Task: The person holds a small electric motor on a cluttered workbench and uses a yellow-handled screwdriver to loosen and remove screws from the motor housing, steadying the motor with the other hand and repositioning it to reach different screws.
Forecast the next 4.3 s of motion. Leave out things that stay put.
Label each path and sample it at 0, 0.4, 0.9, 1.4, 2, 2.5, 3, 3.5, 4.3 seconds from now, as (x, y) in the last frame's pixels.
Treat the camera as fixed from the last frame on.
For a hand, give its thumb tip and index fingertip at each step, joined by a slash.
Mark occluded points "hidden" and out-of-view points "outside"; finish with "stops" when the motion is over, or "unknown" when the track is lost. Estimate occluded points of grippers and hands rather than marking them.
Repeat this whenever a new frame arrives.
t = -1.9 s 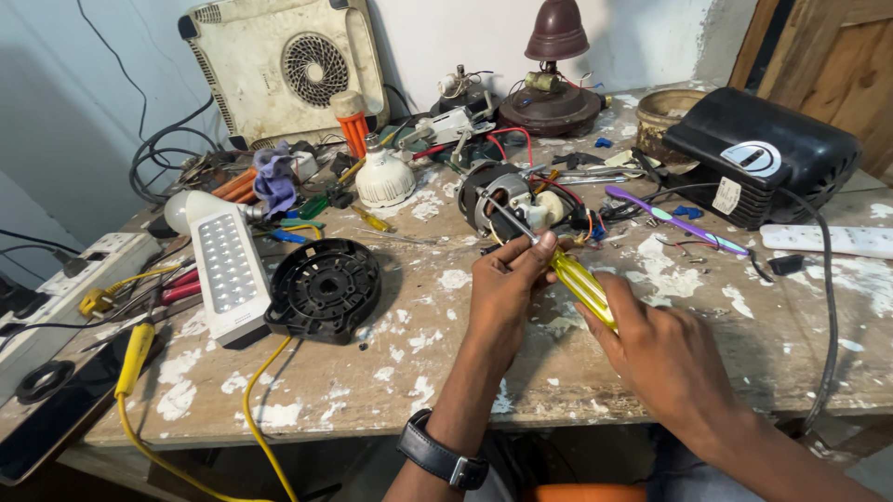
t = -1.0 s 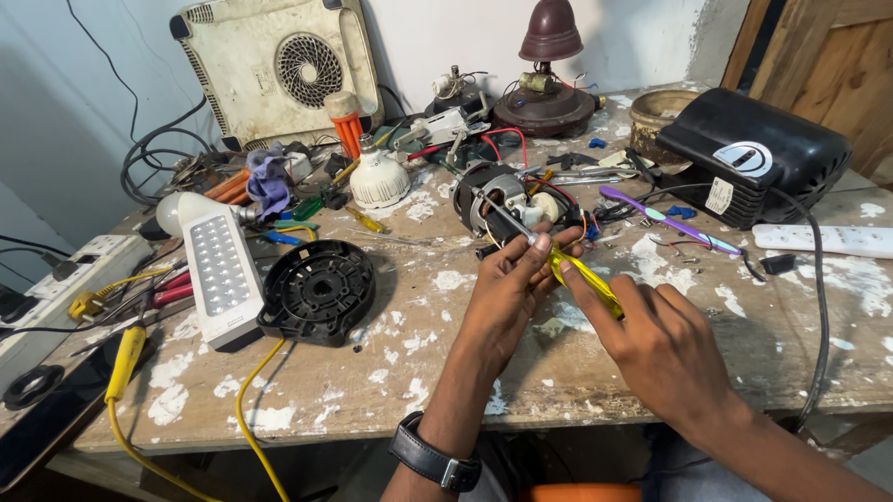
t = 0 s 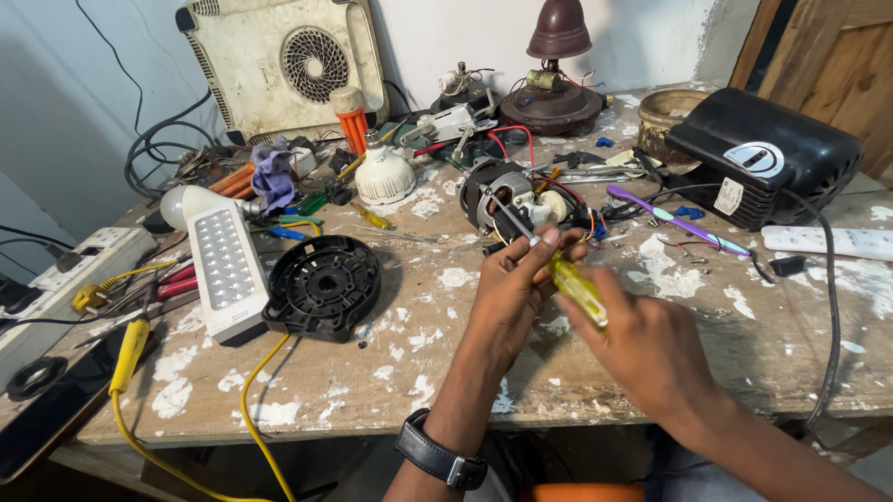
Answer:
yellow-handled screwdriver: (553, 261) (555, 257) (558, 258) (547, 257) (547, 256) (545, 257) (551, 251) (560, 239) (568, 239)
left hand: (550, 237)/(562, 229) (552, 236)/(564, 233) (551, 242)/(556, 222) (538, 241)/(555, 225) (549, 242)/(549, 218) (531, 253)/(537, 264) (499, 218)/(467, 162) (498, 213)/(474, 160) (506, 202)/(473, 166)
right hand: (568, 301)/(585, 270) (579, 310)/(597, 276) (613, 316)/(580, 261) (609, 312)/(555, 281) (576, 314)/(566, 256) (606, 319)/(552, 280) (610, 306)/(560, 260) (619, 288)/(568, 245) (581, 267)/(605, 244)

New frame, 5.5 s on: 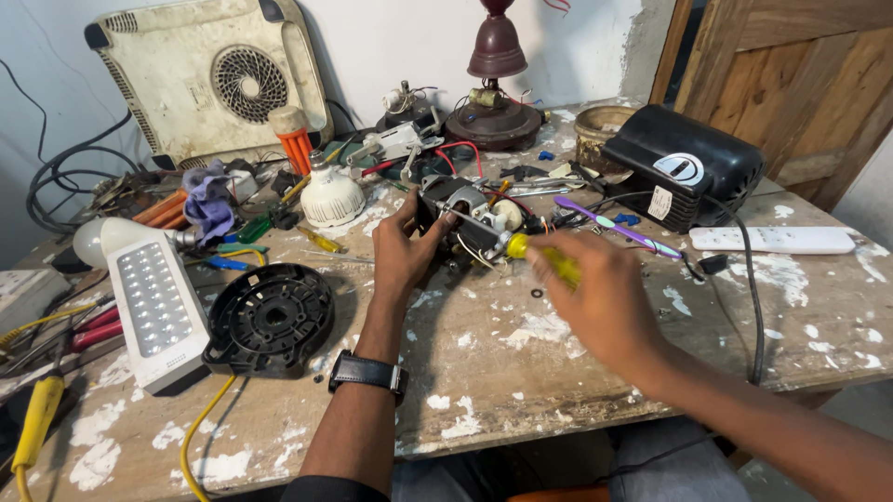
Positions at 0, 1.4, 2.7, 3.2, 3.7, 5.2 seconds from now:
yellow-handled screwdriver: (515, 244) (530, 240) (524, 243) (522, 251) (521, 255) (524, 262)
right hand: (537, 264)/(534, 250) (564, 268)/(570, 243) (564, 282)/(548, 245) (566, 251)/(556, 273) (547, 288)/(561, 268) (553, 305)/(541, 263)

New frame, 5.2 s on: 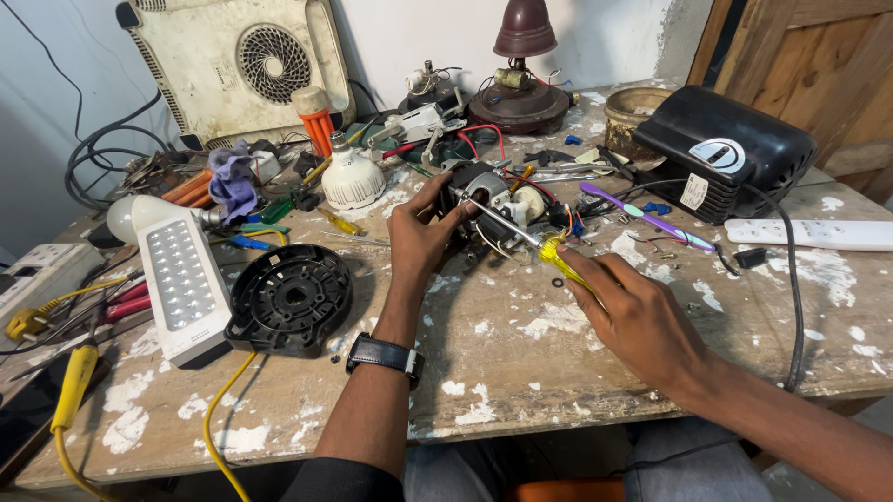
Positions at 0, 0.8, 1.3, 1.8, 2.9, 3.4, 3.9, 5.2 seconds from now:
left hand: (473, 207)/(451, 173) (473, 205)/(453, 174) (474, 207)/(453, 172) (475, 208)/(453, 173) (473, 207)/(453, 173) (472, 209)/(452, 176) (479, 207)/(476, 180) (474, 205)/(446, 166)
right hand: (574, 295)/(564, 251) (572, 272)/(570, 235) (577, 280)/(569, 243) (574, 286)/(567, 246) (580, 278)/(565, 237) (558, 272)/(555, 237) (575, 232)/(569, 258) (587, 273)/(556, 248)

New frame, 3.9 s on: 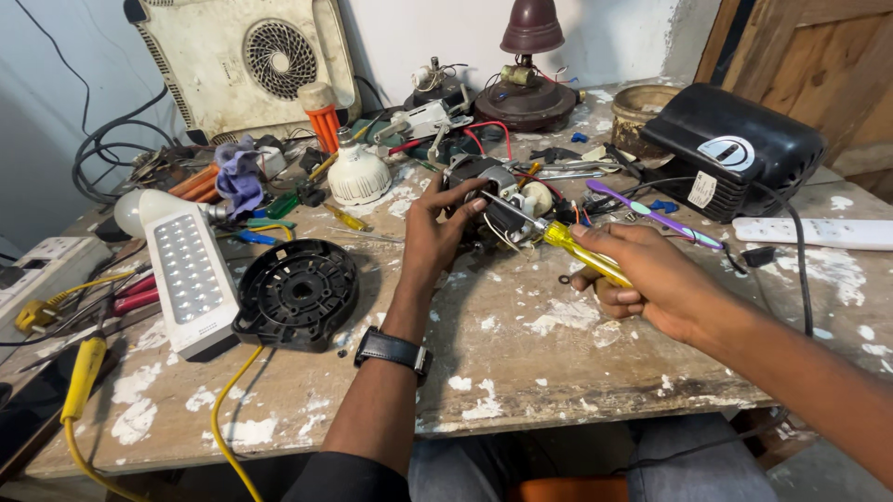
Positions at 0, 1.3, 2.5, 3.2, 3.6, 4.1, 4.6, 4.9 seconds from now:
left hand: (484, 204)/(482, 177) (479, 202)/(451, 163) (470, 203)/(481, 187) (475, 203)/(444, 166) stops
right hand: (580, 230)/(575, 256) (592, 271)/(561, 246) (582, 282)/(591, 252) (572, 274)/(563, 236) (583, 235)/(579, 256) (563, 263)/(583, 252) (579, 255)/(577, 226) (580, 248)/(579, 221)

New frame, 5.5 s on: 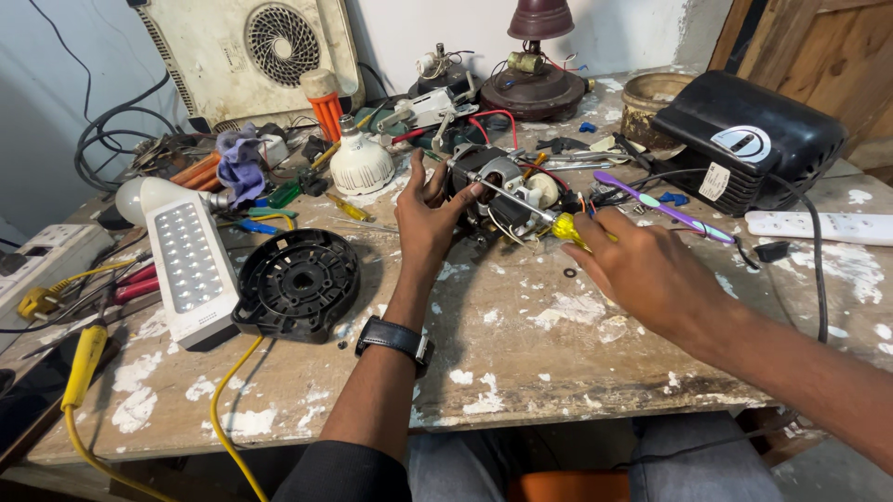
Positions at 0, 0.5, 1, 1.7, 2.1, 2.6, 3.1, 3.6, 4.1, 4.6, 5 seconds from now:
left hand: (477, 189)/(422, 152) (489, 192)/(453, 146) (482, 190)/(484, 173) (486, 184)/(451, 151) (487, 191)/(444, 163) (486, 189)/(458, 155) (484, 192)/(489, 178) (485, 189)/(446, 166) (485, 192)/(441, 171) (486, 191)/(458, 171) (477, 195)/(489, 175)
right hand: (566, 252)/(573, 220) (576, 227)/(564, 248) (577, 237)/(581, 236) (626, 264)/(566, 231) (594, 268)/(558, 233) (603, 227)/(585, 264) (572, 278)/(584, 235) (589, 281)/(572, 235) (566, 265)/(563, 231) (597, 222)/(585, 247) (584, 231)/(582, 241)

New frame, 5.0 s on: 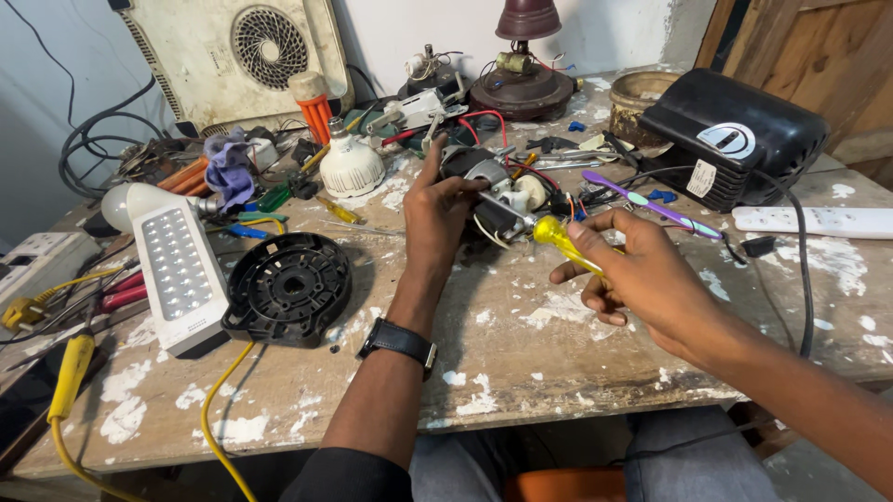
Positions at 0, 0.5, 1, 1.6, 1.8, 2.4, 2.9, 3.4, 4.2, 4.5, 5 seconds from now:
yellow-handled screwdriver: (544, 229) (538, 227) (535, 227) (535, 222) (536, 227) (534, 244) (545, 241) (545, 243) (544, 239) stops
left hand: (469, 196)/(480, 175) (468, 195)/(471, 175) (472, 194)/(431, 162) (473, 197)/(429, 171) stops
right hand: (575, 230)/(573, 240) (596, 276)/(569, 244) (612, 268)/(544, 234) (569, 233)/(551, 230) (580, 228)/(552, 242) (557, 282)/(566, 251) (570, 286)/(554, 244) (574, 289)/(553, 249) (578, 287)/(555, 247) (576, 287)/(554, 246) (582, 269)/(553, 238)

